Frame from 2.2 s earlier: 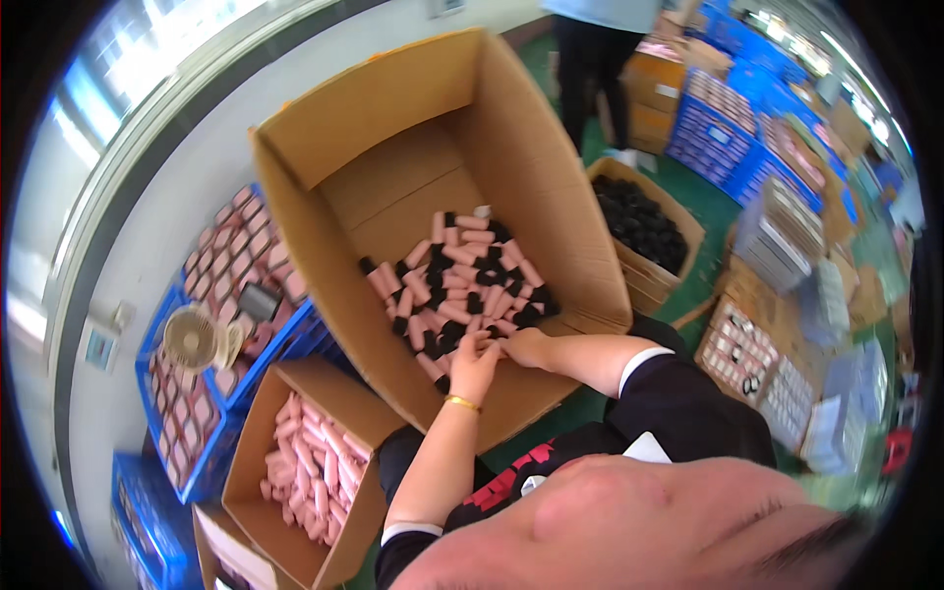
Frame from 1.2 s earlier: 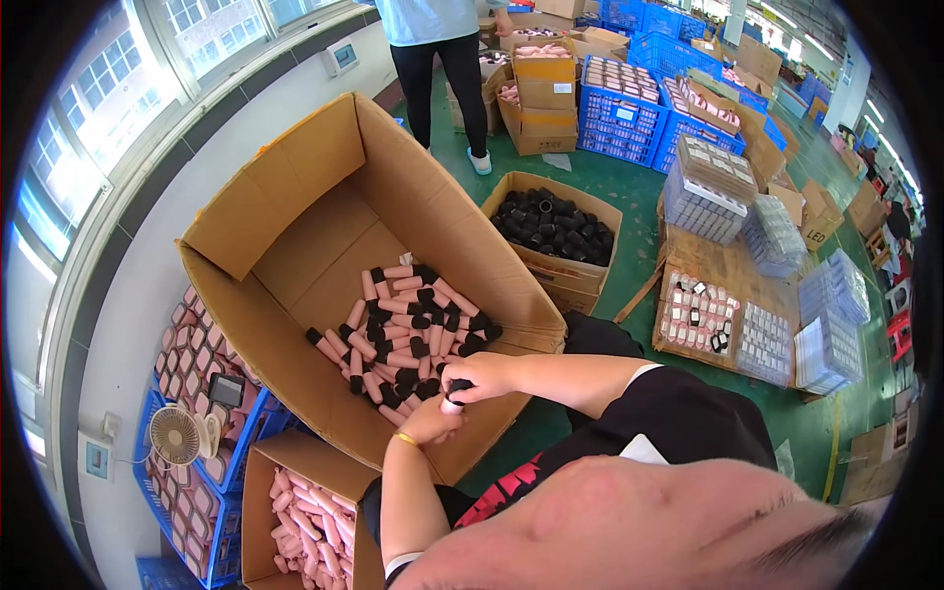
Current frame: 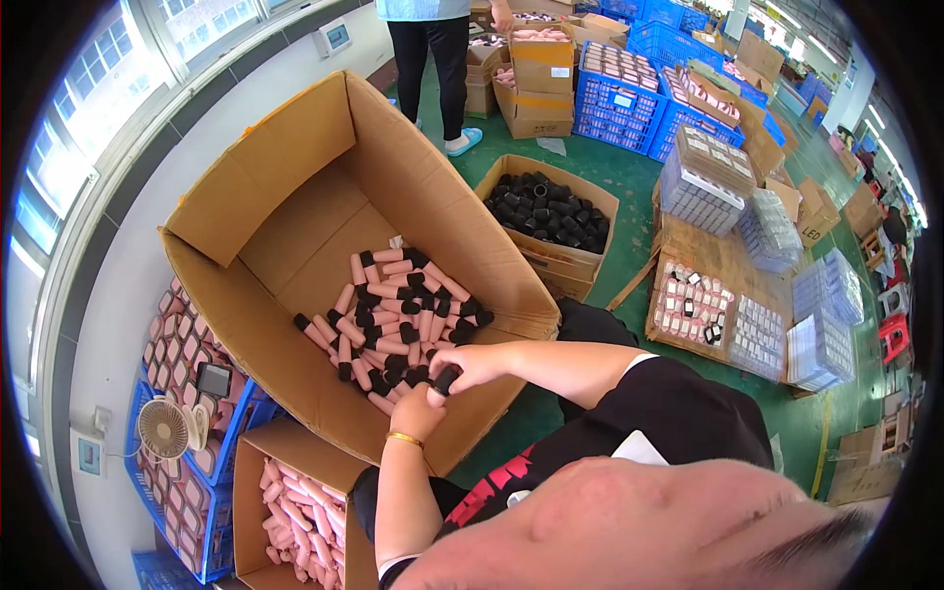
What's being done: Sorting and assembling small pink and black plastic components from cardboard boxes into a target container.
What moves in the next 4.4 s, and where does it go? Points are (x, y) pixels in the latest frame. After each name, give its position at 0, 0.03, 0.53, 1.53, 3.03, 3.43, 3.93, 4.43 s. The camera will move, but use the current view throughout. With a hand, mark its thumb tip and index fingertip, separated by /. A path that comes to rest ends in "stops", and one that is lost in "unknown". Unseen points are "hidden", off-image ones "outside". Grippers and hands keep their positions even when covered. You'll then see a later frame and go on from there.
black cap: (445, 379) (444, 378) (468, 355) hidden hidden hidden hidden hidden
left hand: (441, 407)/(429, 395) (440, 406)/(428, 396) (449, 411)/(435, 396) (373, 380)/(373, 379) (464, 403)/(459, 393) (458, 396)/(450, 390) stops
right hand: (443, 391)/(435, 375) (443, 392)/(432, 372) (479, 358)/(459, 360) (469, 363)/(460, 353) (459, 386)/(448, 377) (457, 379)/(464, 376) (456, 380)/(457, 374) (457, 380)/(453, 373)

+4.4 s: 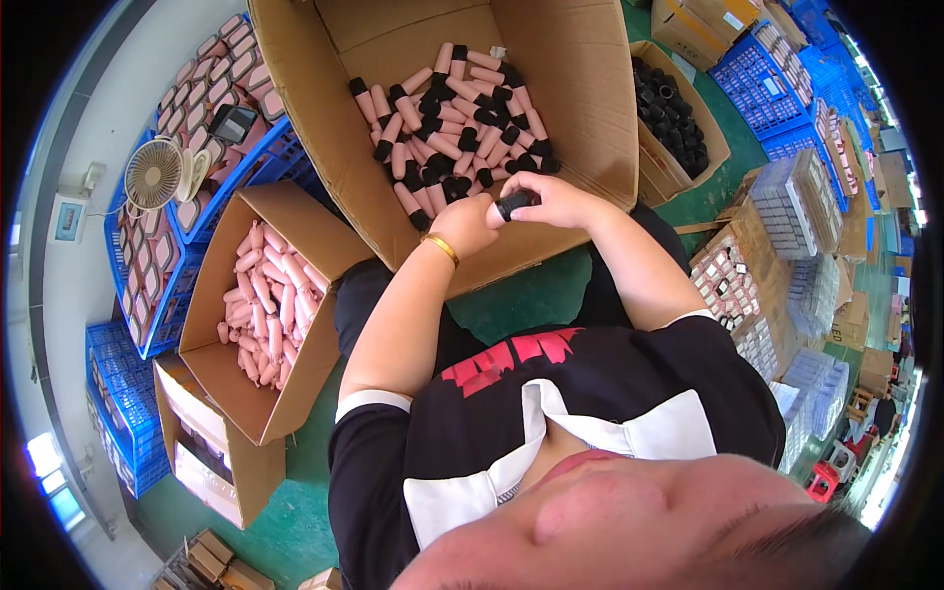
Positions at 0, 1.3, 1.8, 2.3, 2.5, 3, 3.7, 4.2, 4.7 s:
pink bottle: (493, 217) (491, 218) (491, 210) (481, 213) (483, 217) (483, 219) (459, 203) hidden hidden
black cap: (515, 204) (513, 205) (514, 196) (507, 202) (501, 207) (501, 209) (552, 175) hidden hidden
left hand: (493, 226)/(487, 214) (490, 228)/(484, 215) (492, 218)/(486, 207) (482, 224)/(475, 209) (490, 227)/(477, 213) (488, 229)/(478, 214) (473, 219)/(469, 209) (214, 295)/(228, 264) (472, 192)/(483, 193)
right hand: (510, 209)/(507, 201) (513, 218)/(507, 203) (513, 212)/(505, 189) (502, 220)/(493, 196) (493, 201)/(496, 203) (492, 204)/(492, 203) (557, 188)/(545, 170) (673, 92)/(664, 85) (531, 184)/(526, 175)

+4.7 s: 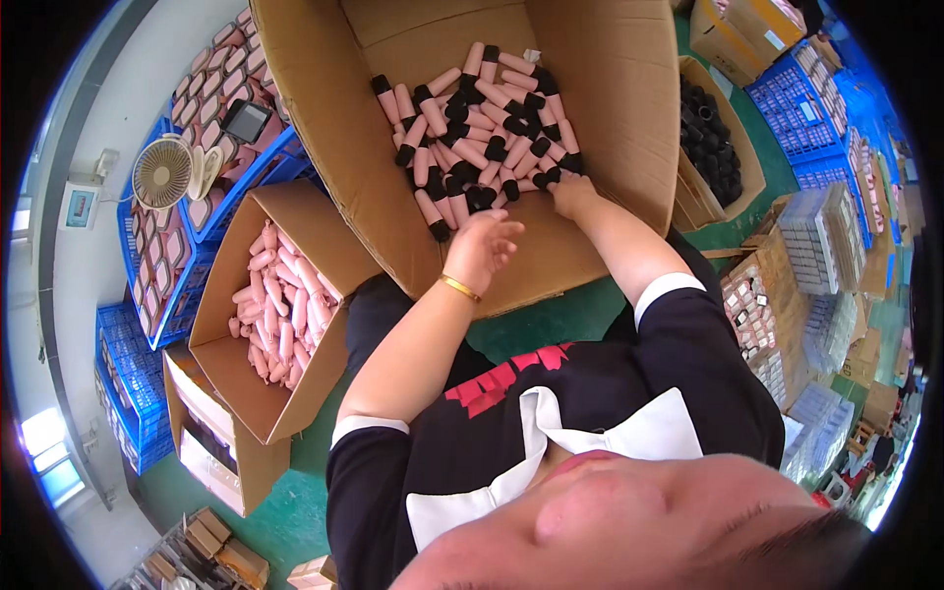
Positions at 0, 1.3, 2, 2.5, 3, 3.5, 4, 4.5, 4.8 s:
pink bottle: hidden (530, 251) (511, 267) (510, 261) (502, 253) (500, 261) (517, 293) (459, 291) (304, 312)
black cap: hidden (551, 242) (533, 259) (531, 259) (524, 249) (528, 262) (543, 293) (587, 262) (713, 135)
left hand: (494, 216)/(506, 215) (532, 263)/(529, 244) (519, 292)/(521, 279) (520, 270)/(513, 253) (511, 260)/(504, 246) (505, 268)/(500, 251) (524, 299)/(513, 284) (483, 302)/(472, 292) (274, 310)/(279, 302)
right hand: (556, 199)/(551, 189) (552, 227)/(554, 228) (527, 271)/(526, 251) (522, 257)/(528, 242) (516, 261)/(523, 243) (524, 280)/(521, 252) (536, 304)/(538, 292) (576, 277)/(570, 252) (715, 121)/(700, 122)

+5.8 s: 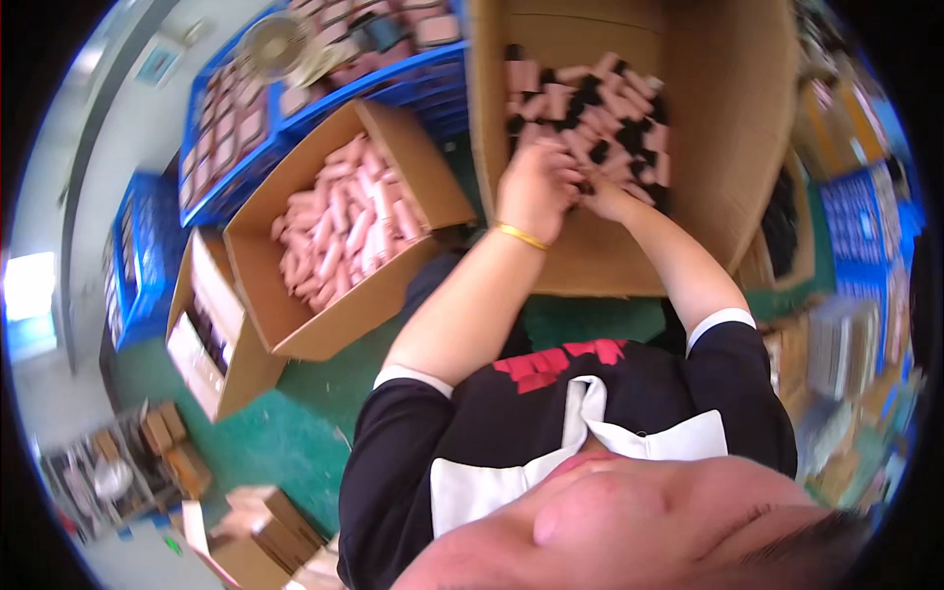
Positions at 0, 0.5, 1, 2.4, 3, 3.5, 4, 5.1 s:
pink bottle: hidden hidden (587, 198) (595, 223) (587, 225) (579, 230) (578, 248) (348, 191)
black cap: hidden hidden (616, 181) (617, 216) (611, 220) (613, 227) (615, 244) (771, 181)
left hand: (529, 151)/(540, 156) (564, 167)/(567, 171) (592, 229)/(580, 191) (588, 235)/(588, 222) (578, 237)/(579, 221) (578, 253)/(578, 233) (576, 276)/(573, 254) (350, 180)/(367, 166)
right hand: (560, 195)/(555, 174) (584, 190)/(577, 178) (615, 183)/(607, 174) (623, 208)/(613, 192) (604, 209)/(599, 216) (614, 232)/(604, 204) (611, 260)/(605, 224) (778, 186)/(766, 172)

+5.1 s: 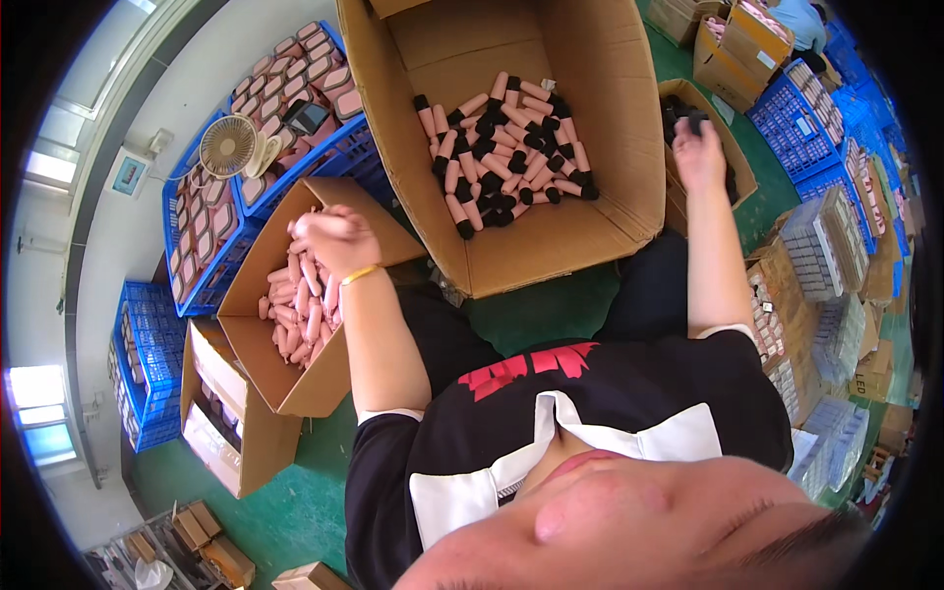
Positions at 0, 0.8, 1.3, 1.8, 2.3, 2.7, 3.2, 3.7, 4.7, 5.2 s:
pink bottle: hidden hidden (505, 217) (533, 227) (529, 222) (532, 225) (533, 230) (520, 231) stops
black cap: hidden hidden (529, 203) (552, 218) (544, 207) (545, 211) (544, 220) (535, 223) (542, 218) (560, 198)
left hand: (317, 219)/(329, 206) (486, 190)/(502, 197) (529, 241)/(512, 209) (535, 237)/(533, 228) (534, 235)/(529, 226) (533, 237)/(525, 229) (535, 246)/(525, 234) (529, 245)/(518, 230) stops
right hand: (702, 125)/(689, 118) (516, 220)/(515, 208) (528, 212)/(521, 202) (542, 200)/(542, 212) (537, 213)/(531, 201) (538, 214)/(533, 204) (537, 213)/(535, 219) (527, 220)/(530, 223) (532, 223)/(530, 214) (559, 212)/(547, 193)

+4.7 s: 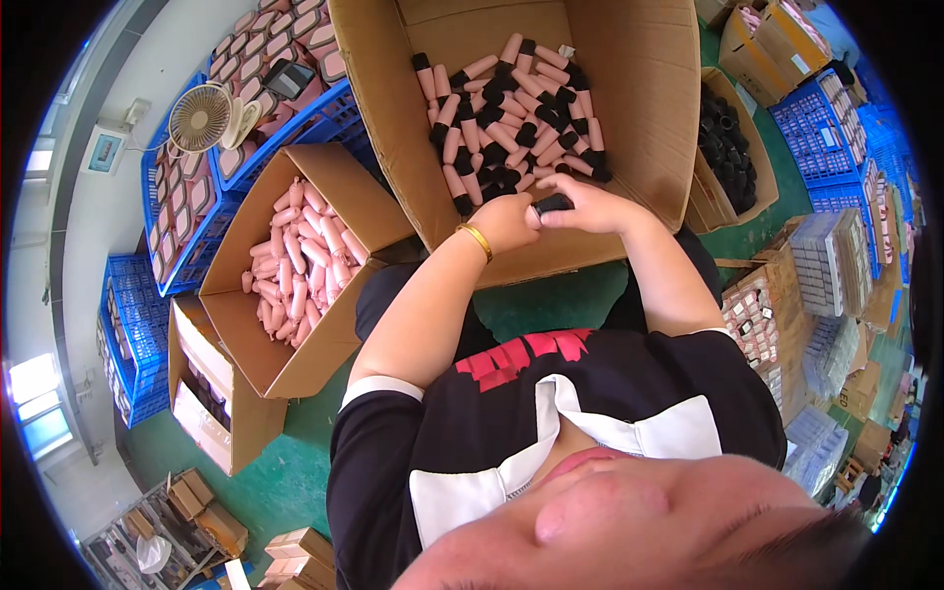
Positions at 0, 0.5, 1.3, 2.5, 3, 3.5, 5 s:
black cap: (553, 206) (575, 187) hidden hidden hidden hidden hidden
pink bottle: hidden hidden hidden (523, 195) (542, 203) (540, 202) (528, 208)
left hand: (535, 233)/(525, 216) (537, 233)/(519, 212) (286, 216)/(318, 189) (522, 213)/(514, 185) (536, 218)/(534, 201) (535, 217)/(531, 202) (528, 222)/(522, 207)
right hand: (542, 213)/(540, 199) (572, 203)/(561, 179) (579, 143)/(552, 144) (557, 172)/(547, 170) (551, 184)/(551, 191) (560, 185)/(556, 187) (558, 211)/(547, 189)

